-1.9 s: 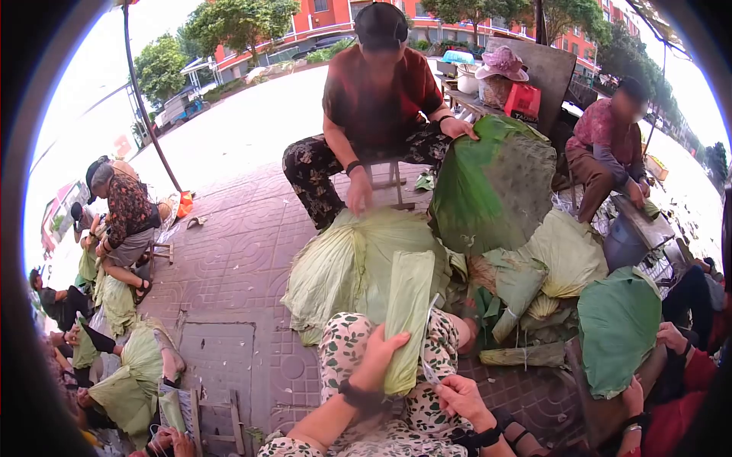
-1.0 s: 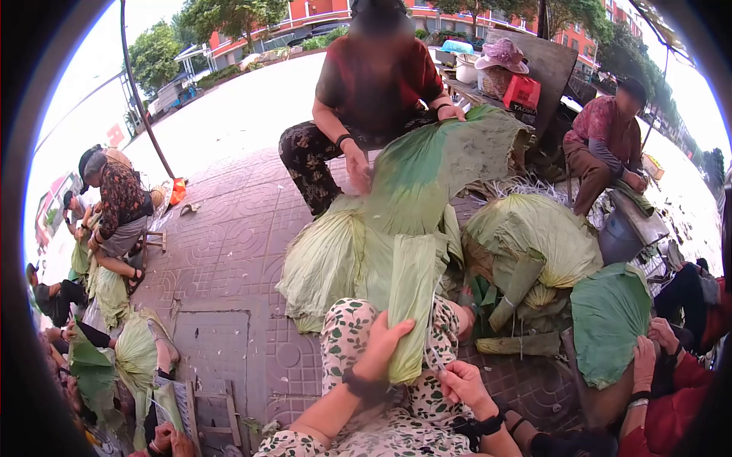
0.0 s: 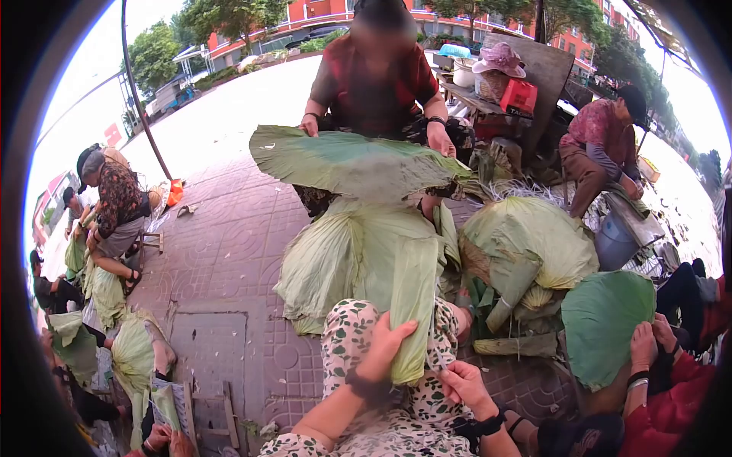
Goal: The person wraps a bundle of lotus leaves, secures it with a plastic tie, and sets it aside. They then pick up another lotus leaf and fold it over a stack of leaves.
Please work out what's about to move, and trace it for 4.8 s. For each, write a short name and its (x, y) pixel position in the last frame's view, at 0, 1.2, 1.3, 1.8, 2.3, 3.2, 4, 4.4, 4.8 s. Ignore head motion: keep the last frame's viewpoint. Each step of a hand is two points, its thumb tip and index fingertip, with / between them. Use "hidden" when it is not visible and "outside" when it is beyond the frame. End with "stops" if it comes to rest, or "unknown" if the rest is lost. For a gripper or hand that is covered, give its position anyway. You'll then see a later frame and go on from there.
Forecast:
bundle of lotus leaves: (413, 306) (418, 309) (418, 309) (415, 310) (414, 308) (407, 323) (406, 336) (416, 320) (394, 311)
white plastic tie: (436, 336) (454, 329) (476, 334) (508, 363) (480, 376) hidden hidden hidden hidden
left hand: (414, 323)/(410, 311) (414, 323)/(415, 317) (414, 324)/(415, 318) (410, 322)/(413, 316) (406, 320)/(412, 314) (400, 337)/(407, 319) (386, 333)/(406, 325) (389, 357)/(383, 331) (404, 375)/(389, 343)
right hand: (445, 371)/(442, 378) (470, 367)/(466, 369) (500, 357)/(494, 361) (513, 388)/(512, 392) (509, 380)/(514, 371) (440, 352)/(444, 337) (434, 381)/(435, 353) (436, 359)/(435, 344) (413, 367)/(415, 345)

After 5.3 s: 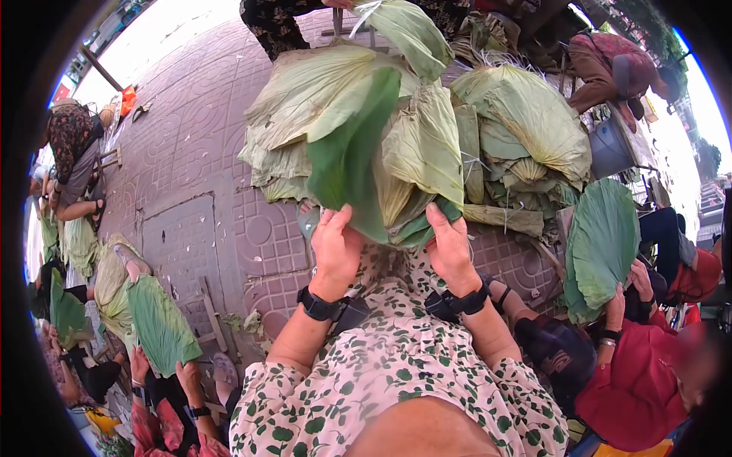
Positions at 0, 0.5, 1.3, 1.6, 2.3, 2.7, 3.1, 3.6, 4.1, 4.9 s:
bundle of lotus leaves: (387, 160) (387, 164) (382, 165) (382, 168) (348, 160) (365, 154) (387, 155) (401, 162) (396, 167) (395, 164)
left hand: (346, 206)/(349, 190) (386, 218)/(371, 197) (360, 221)/(366, 212) (354, 223)/(355, 208) (355, 230)/(346, 210) (368, 217)/(350, 200) (373, 219)/(360, 200) (373, 219)/(362, 198) (371, 223)/(362, 203) (372, 221)/(365, 205)
right hand: (432, 206)/(426, 191) (410, 225)/(411, 206) (472, 197)/(450, 182) (496, 202)/(484, 187) (412, 209)/(399, 198) (440, 204)/(431, 195) (467, 211)/(463, 204) (484, 222)/(480, 212) (465, 230)/(465, 212) (483, 212)/(479, 201)

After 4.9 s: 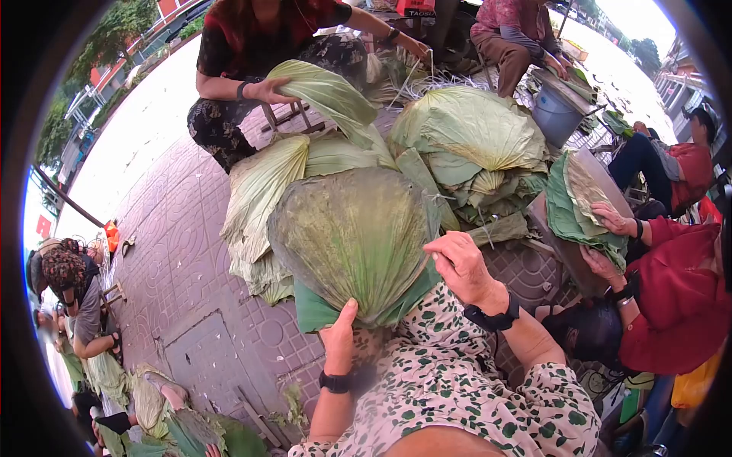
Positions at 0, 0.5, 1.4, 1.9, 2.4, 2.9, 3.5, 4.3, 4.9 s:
right hand: (440, 257)/(432, 250) (397, 295)/(384, 285) (396, 278)/(388, 250) (396, 277)/(389, 250) (407, 274)/(397, 246) (598, 200)/(597, 152) unknown

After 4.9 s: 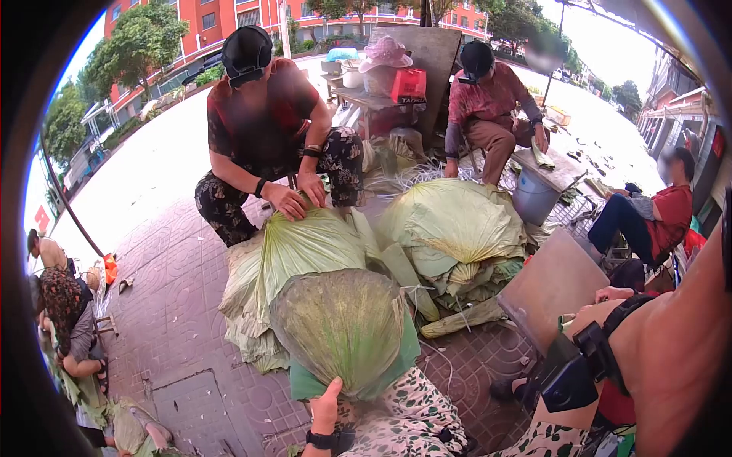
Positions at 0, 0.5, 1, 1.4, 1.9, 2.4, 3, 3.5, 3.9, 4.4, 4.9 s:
bundle of lotus leaves: (343, 334) (344, 334) (342, 335) (340, 335) (336, 335) (336, 336) (338, 335) (345, 329) (341, 326) (342, 319) (345, 320)

